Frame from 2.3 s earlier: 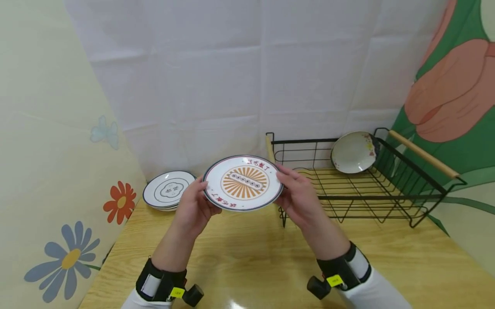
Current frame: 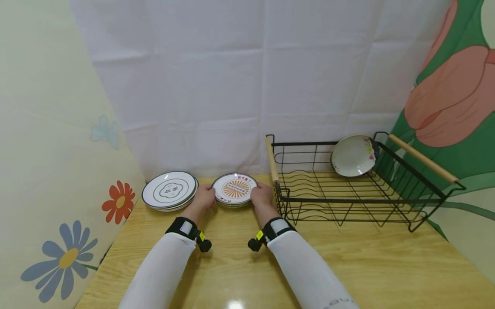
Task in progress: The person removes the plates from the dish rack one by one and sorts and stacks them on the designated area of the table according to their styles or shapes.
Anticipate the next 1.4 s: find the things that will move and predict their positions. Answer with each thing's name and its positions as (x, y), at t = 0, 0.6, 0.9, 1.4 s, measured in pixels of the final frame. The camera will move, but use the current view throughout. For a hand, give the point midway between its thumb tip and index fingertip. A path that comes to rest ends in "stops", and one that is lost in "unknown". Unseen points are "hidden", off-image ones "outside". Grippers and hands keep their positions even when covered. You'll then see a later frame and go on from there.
left hand: (226, 189) (223, 187) (217, 182) unknown

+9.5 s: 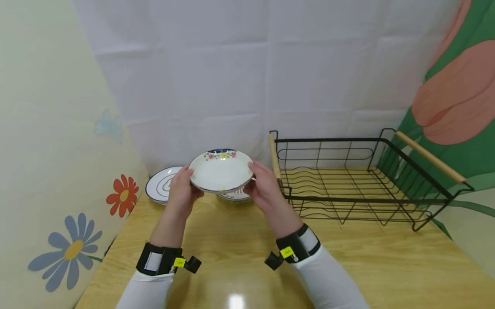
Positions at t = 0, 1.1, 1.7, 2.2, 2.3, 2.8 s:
white deep plate with floral rim: (221, 171) (235, 181) (237, 181) (237, 181) (237, 181) hidden
left hand: (204, 167) (224, 179) stops
right hand: (258, 161) (268, 174) stops

